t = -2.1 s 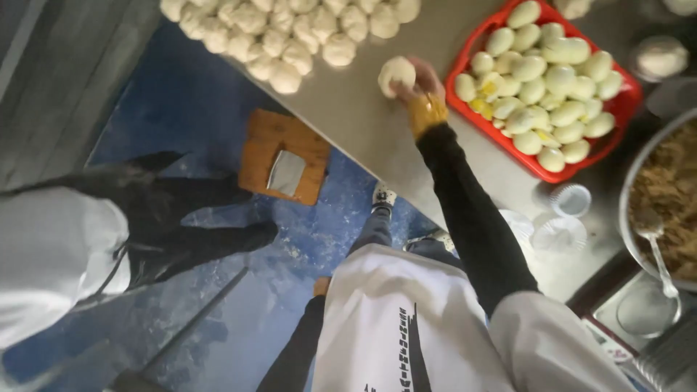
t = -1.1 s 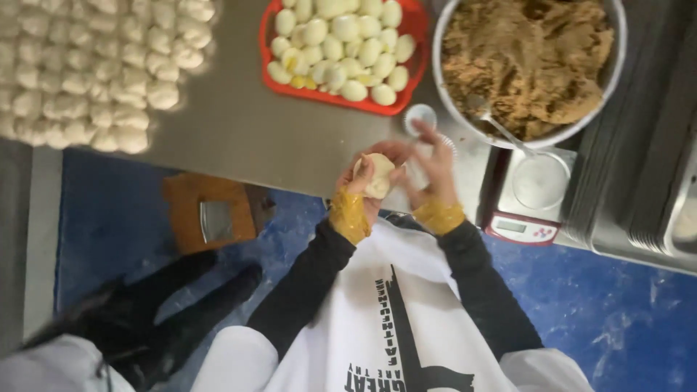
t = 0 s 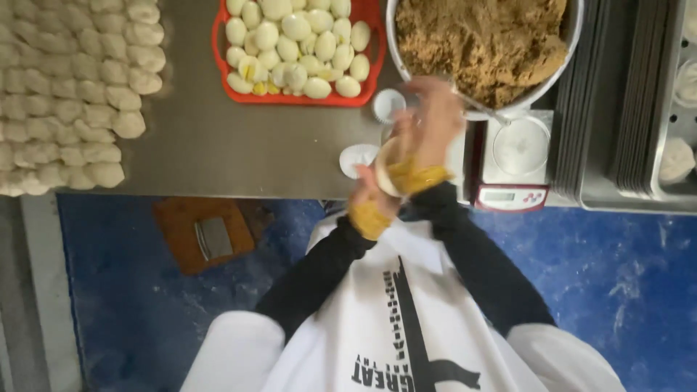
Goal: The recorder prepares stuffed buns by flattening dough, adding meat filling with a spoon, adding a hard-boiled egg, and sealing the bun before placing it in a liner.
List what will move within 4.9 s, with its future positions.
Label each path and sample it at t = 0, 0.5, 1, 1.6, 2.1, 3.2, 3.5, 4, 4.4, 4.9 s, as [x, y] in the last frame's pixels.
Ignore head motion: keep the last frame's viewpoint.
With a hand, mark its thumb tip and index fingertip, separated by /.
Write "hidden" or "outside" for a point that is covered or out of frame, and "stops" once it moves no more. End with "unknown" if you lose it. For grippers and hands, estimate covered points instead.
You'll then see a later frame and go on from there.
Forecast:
metal spoon: [479, 107] [479, 107] [479, 107] [479, 107] [479, 107] [479, 107] [479, 107] [479, 107] [458, 109] [450, 105]
left hand: [367, 168]/[392, 143] [346, 156]/[381, 126] [381, 163]/[392, 150] [375, 165]/[399, 153] [366, 157]/[398, 149] [386, 174]/[394, 163] [377, 167]/[393, 155] [381, 172]/[391, 161] [380, 173]/[380, 155] [373, 178]/[374, 161]
right hand: [411, 98]/[411, 85] [388, 162]/[391, 144] [409, 134]/[414, 121] [395, 118]/[396, 110] [421, 111]/[411, 109] [408, 99]/[394, 111] [395, 164]/[397, 145] [397, 165]/[404, 152] [481, 130]/[486, 111] [479, 125]/[468, 107]

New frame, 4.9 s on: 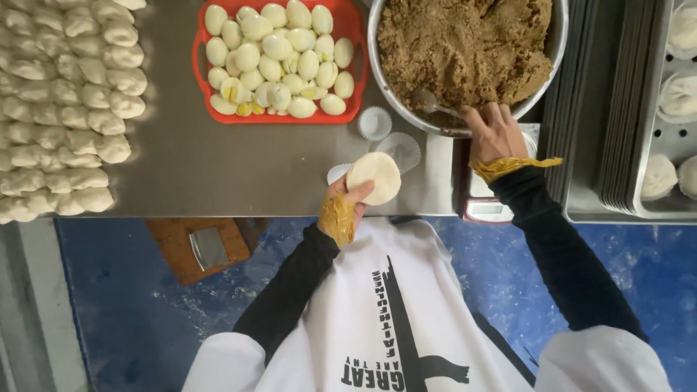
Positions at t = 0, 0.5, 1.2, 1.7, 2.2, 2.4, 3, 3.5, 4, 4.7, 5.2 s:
dough ball (stuffed bun): [374, 177] [377, 166] [374, 168] [373, 155] [392, 122] [406, 114] [394, 122] [373, 139] [370, 141] [397, 118] [366, 142]
metal spoon: [448, 110] [461, 110] [444, 117] [455, 108] [460, 101] [426, 119] [419, 135] [442, 102] [436, 104] [423, 128] [450, 100]
left hand: [370, 184]/[370, 166] [374, 172]/[375, 158] [372, 171]/[372, 158] [368, 157]/[371, 144] [374, 111]/[389, 109] [382, 104]/[400, 102] [379, 121]/[384, 109] [369, 143]/[368, 128] [366, 145]/[367, 132] [387, 113]/[394, 106] [357, 143]/[361, 128]
right hand: [477, 129]/[466, 110] [480, 136]/[469, 102] [462, 136]/[450, 117] [479, 116]/[465, 109] [485, 129]/[472, 111] [465, 148]/[447, 128] [449, 163]/[435, 141] [467, 128]/[457, 108] [459, 113]/[446, 106] [459, 160]/[440, 136] [474, 132]/[467, 116]

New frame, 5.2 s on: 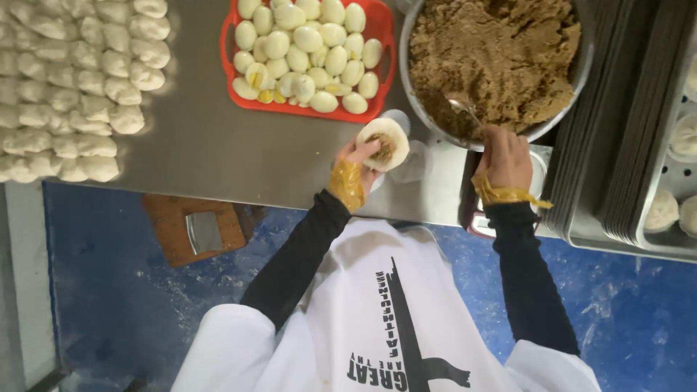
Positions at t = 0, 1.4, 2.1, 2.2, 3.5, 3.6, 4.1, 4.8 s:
dough ball (stuffed bun): [382, 145] [320, 170] [359, 177] [359, 178] [368, 171] [370, 175] [370, 175] [377, 179]
metal spoon: [472, 114] [474, 132] stops
hard-boiled egg piece: hidden [351, 93] [354, 169] [355, 170] [368, 171] [369, 174] hidden hidden
left hand: [373, 145]/[378, 131] [299, 161]/[317, 156] [353, 169]/[364, 159] [356, 171]/[366, 159] [365, 174]/[373, 157] [365, 175]/[374, 159] [367, 174]/[377, 162] [375, 180]/[379, 160]
right hand: [488, 149]/[484, 132] [355, 99]/[362, 88] [370, 179]/[362, 166] [372, 179]/[364, 168] [395, 178]/[397, 159] [399, 181]/[403, 156] [376, 192]/[375, 170] [397, 189]/[403, 178]

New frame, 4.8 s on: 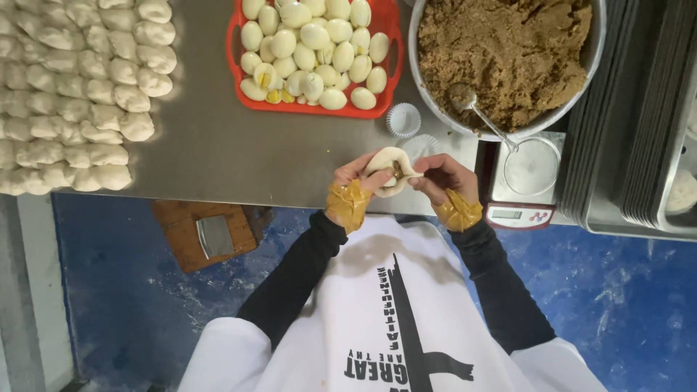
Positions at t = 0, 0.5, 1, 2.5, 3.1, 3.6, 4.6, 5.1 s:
dough ball (stuffed bun): [389, 171] [394, 166] [397, 164] [390, 153] [391, 159] [392, 160] [387, 159] [386, 160]
left hand: [387, 172]/[390, 152] [395, 174]/[394, 149] [399, 174]/[399, 148] [391, 154]/[392, 134] [382, 162]/[398, 136] [384, 131]/[412, 139] [369, 123]/[394, 148] [379, 117]/[402, 144]
right hand: [410, 181]/[416, 169] [413, 177]/[418, 160] [411, 176]/[417, 155] [410, 163]/[421, 145] [399, 167]/[407, 157] [402, 165]/[407, 147] [393, 171]/[401, 150] [393, 172]/[398, 161]

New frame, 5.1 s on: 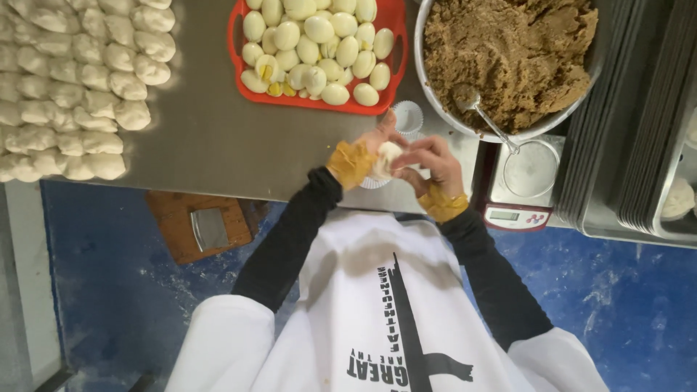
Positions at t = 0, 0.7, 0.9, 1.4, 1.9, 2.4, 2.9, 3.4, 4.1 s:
dough ball (stuffed bun): [387, 160] [380, 175] [381, 187] [367, 213] [390, 185] [396, 160] [389, 160] [414, 173] [381, 172]
white paper liner: hidden hidden hidden [378, 169] [378, 169] [378, 169] [392, 160] [412, 171] [381, 170]
left hand: [381, 116]/[403, 144] [375, 118]/[402, 171] [376, 125]/[404, 172] [356, 179]/[373, 177] [338, 171]/[353, 163] [337, 157]/[347, 150] [358, 129]/[400, 129] [387, 130]/[435, 147] [352, 135]/[393, 144]
right hand: [394, 172]/[399, 161] [386, 179]/[390, 167] [381, 183]/[388, 166] [377, 222]/[373, 199] [391, 196]/[394, 178] [406, 162]/[406, 148] [385, 187]/[420, 146] [421, 184]/[430, 168] [434, 239]/[443, 244]

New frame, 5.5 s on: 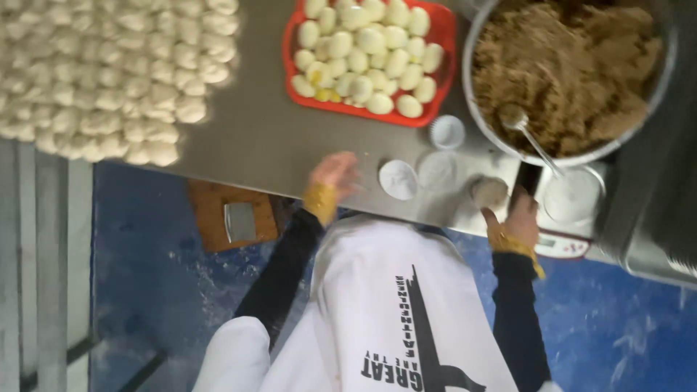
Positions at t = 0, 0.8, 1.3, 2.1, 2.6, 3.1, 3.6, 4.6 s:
dough ball: [191, 110] [211, 105] [421, 188] [526, 198] [528, 197] [509, 192] [543, 181] [500, 183]
left hand: [337, 158]/[347, 155] [221, 112]/[203, 113] [416, 190]/[424, 158] [404, 151]/[459, 155] [442, 173]/[464, 164] [401, 147]/[450, 144] [442, 168]/[457, 157] [443, 180]/[455, 172]
right hand: [484, 209]/[518, 187] [438, 199]/[450, 177] [431, 125]/[423, 119] [480, 130]/[484, 108] [479, 145]/[480, 119] [456, 178]/[467, 146] [465, 171]/[479, 152] [474, 141]/[470, 127]

